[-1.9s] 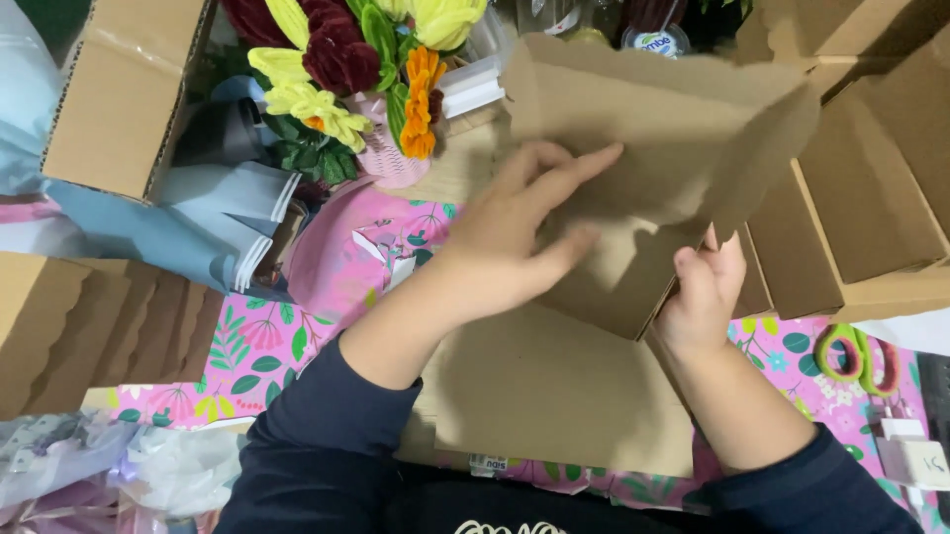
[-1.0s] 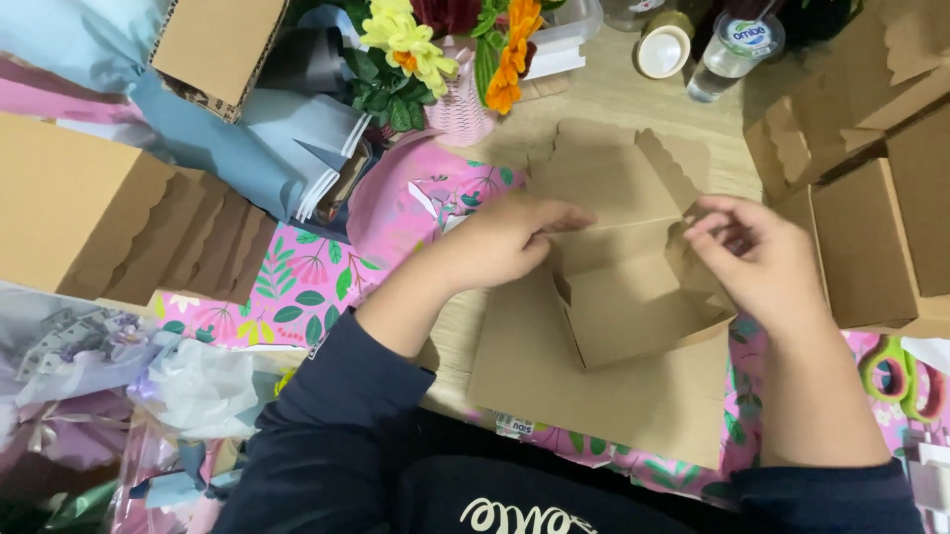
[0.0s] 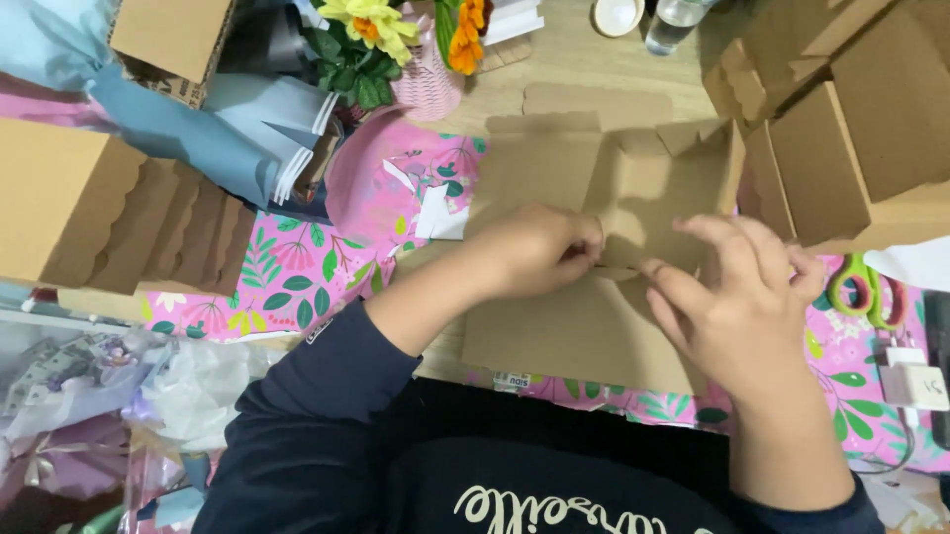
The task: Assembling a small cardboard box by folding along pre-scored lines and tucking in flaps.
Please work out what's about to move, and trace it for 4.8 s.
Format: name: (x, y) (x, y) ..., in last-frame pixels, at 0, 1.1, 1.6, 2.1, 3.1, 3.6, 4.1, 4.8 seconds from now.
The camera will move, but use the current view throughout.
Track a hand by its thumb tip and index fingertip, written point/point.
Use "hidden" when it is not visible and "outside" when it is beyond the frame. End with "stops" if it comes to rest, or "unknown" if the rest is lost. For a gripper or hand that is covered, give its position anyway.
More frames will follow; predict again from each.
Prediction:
small brown cardboard box with scalloped lid: (631, 215) (620, 238) (623, 232) (640, 229) (611, 180) (579, 159) (574, 165) (580, 189)
left hand: (584, 260)/(589, 262) (664, 279)/(657, 275) (671, 257)/(664, 254) (688, 244)/(676, 240) (617, 188)/(637, 172) (625, 189)/(622, 176) (626, 192)/(622, 183) (633, 188)/(623, 188)
right hand: (647, 268)/(653, 283) (669, 264)/(688, 267) (689, 276)/(687, 280) (704, 269)/(696, 276) (685, 178)/(678, 188) (660, 198)/(660, 207) (654, 202)/(642, 205) (639, 204)/(638, 201)

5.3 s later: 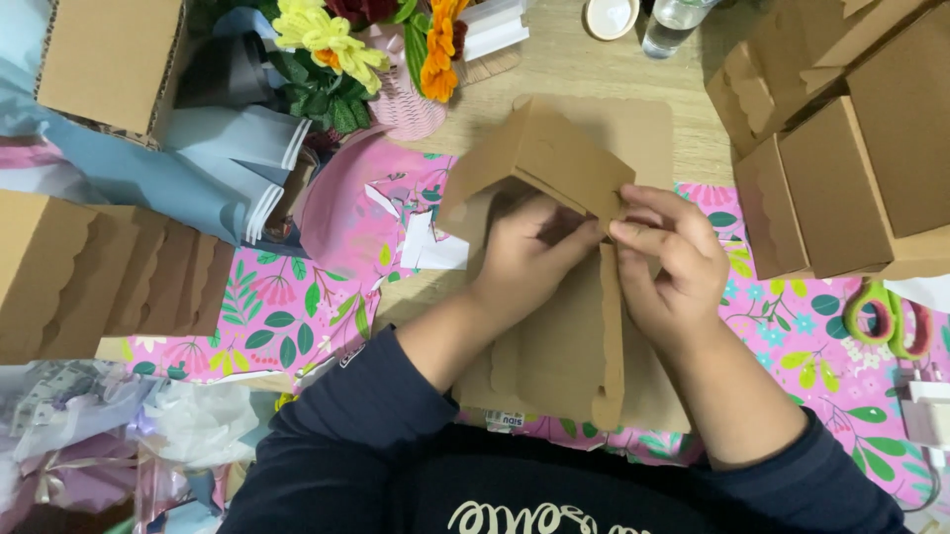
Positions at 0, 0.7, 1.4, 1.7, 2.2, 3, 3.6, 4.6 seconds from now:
small brown cardboard box with scalloped lid: (557, 223) (552, 203) (612, 171) (602, 164) (614, 168) (579, 182) (559, 192) (603, 210)
left hand: (618, 221)/(609, 217) (599, 214)/(614, 185) (506, 184)/(532, 146) (521, 153)/(520, 134) (541, 167)/(533, 139) (553, 261)/(527, 210) (560, 289)/(548, 282) (606, 240)/(647, 256)
right hand: (625, 231)/(612, 220) (596, 241)/(606, 192) (657, 190)/(669, 184) (660, 190)/(681, 224) (678, 189)/(693, 156) (614, 245)/(612, 222) (601, 277)/(606, 259) (649, 293)/(678, 303)

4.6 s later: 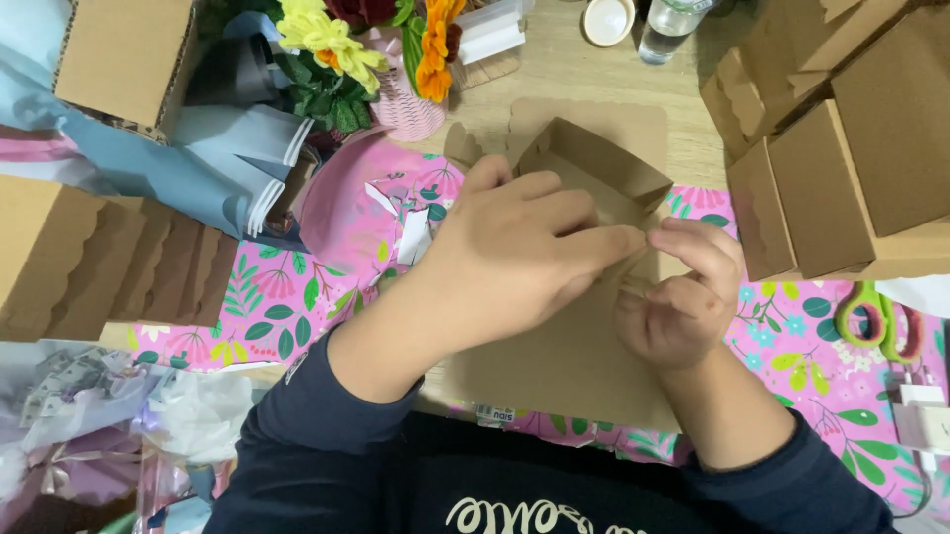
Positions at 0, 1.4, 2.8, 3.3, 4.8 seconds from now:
small brown cardboard box with scalloped lid: (586, 200) (559, 198) (569, 197) (561, 210) (560, 227)
left hand: (586, 226)/(624, 242) (441, 159)/(482, 156) (517, 202)/(488, 144) (505, 205)/(481, 152) (583, 283)/(610, 277)
right hand: (632, 283)/(660, 292) (664, 273)/(675, 296) (670, 253)/(680, 213) (655, 257)/(674, 231) (634, 310)/(629, 343)

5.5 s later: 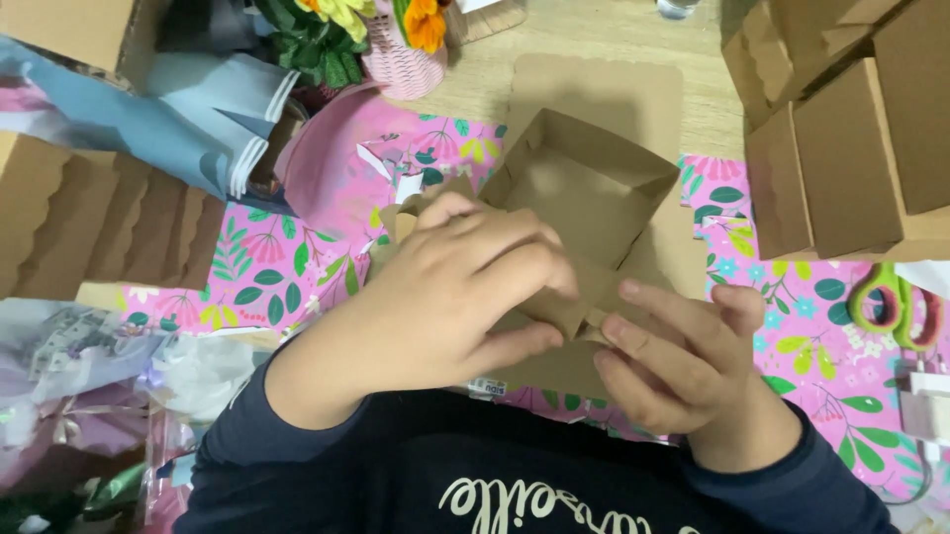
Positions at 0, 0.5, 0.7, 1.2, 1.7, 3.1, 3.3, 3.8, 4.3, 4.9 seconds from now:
small brown cardboard box with scalloped lid: (561, 230) (533, 231) (541, 224) (539, 214) (544, 206) (539, 193) (541, 194) (541, 194) (543, 196) (542, 204)
left hand: (560, 329)/(554, 294) (527, 327)/(558, 313) (527, 322)/(561, 310) (515, 312)/(552, 312) (514, 315)/(552, 313) (509, 301)/(534, 291) (508, 301)/(532, 294) (514, 300)/(539, 284) (515, 302)/(544, 291) (524, 299)/(556, 299)
right hand: (632, 352)/(605, 364) (616, 343)/(607, 378) (615, 338)/(595, 373) (591, 335)/(582, 365) (591, 327)/(580, 362) (577, 296)/(576, 307) (583, 301)/(581, 306) (589, 311)/(582, 310) (590, 308)/(575, 308) (560, 301)/(571, 297)

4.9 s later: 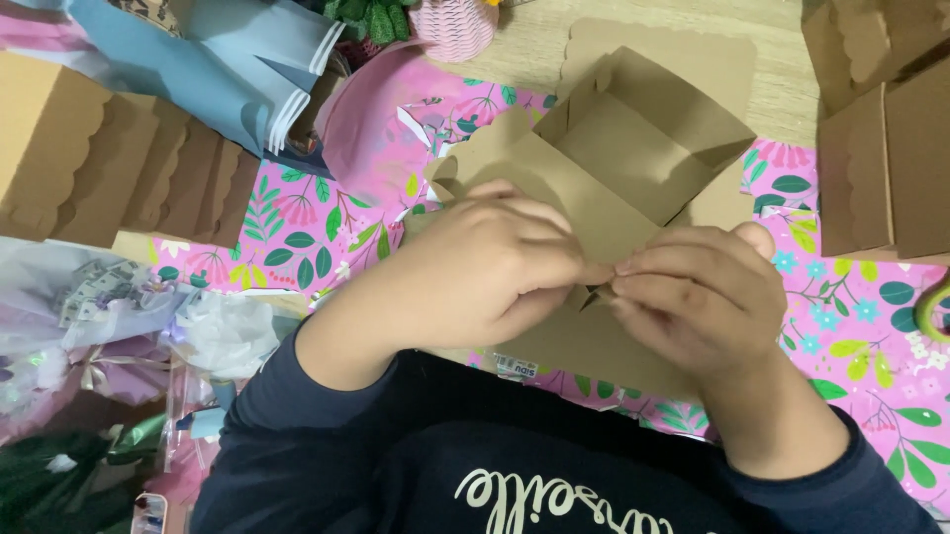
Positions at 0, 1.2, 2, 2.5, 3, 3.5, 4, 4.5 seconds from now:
small brown cardboard box with scalloped lid: (601, 178) (638, 132) (637, 117) (645, 115) (665, 143) (687, 155) (711, 142) (744, 137)
left hand: (573, 280)/(608, 283) (564, 265)/(564, 238) (568, 243)/(562, 237) (565, 240)/(565, 235) (504, 205)/(519, 147) (565, 245)/(568, 225) (583, 237)/(579, 231) (626, 206)/(623, 218)
right hand: (609, 285)/(621, 281) (581, 260)/(585, 248) (590, 243)/(590, 237) (591, 236)/(594, 232) (670, 241)/(696, 272) (559, 266)/(585, 251) (605, 223)/(610, 233) (661, 201)/(650, 226)

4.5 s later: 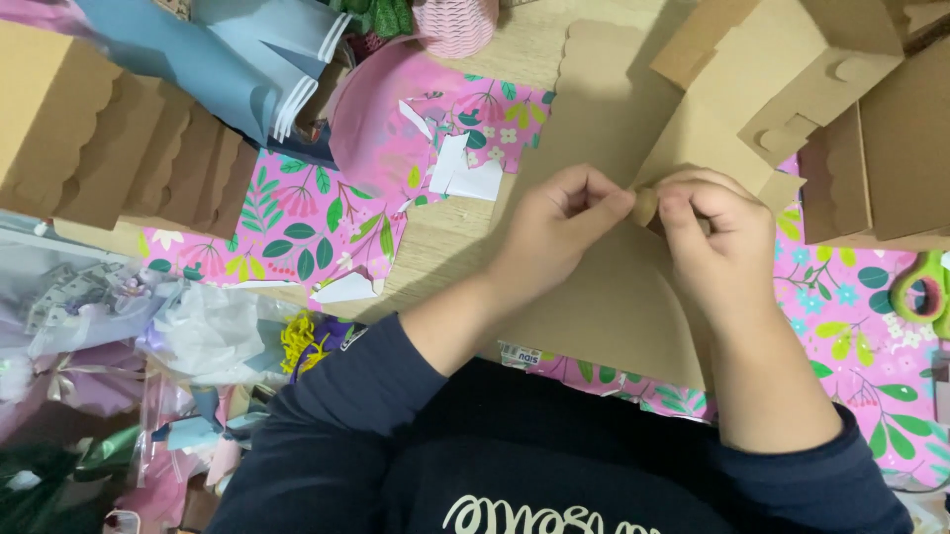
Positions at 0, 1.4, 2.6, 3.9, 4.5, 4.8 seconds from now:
small brown cardboard box with scalloped lid: (742, 126) (714, 47) (716, 58) stops
left hand: (632, 192)/(628, 204) (616, 159)/(621, 161) (596, 171)/(612, 163) (623, 185)/(619, 186) (624, 187)/(627, 183) (616, 176)/(625, 183)
right hand: (665, 187)/(653, 212) (653, 161)/(648, 163) (638, 198)/(657, 175) (653, 182)/(653, 197) (649, 193)/(646, 197) (638, 183)/(645, 188)

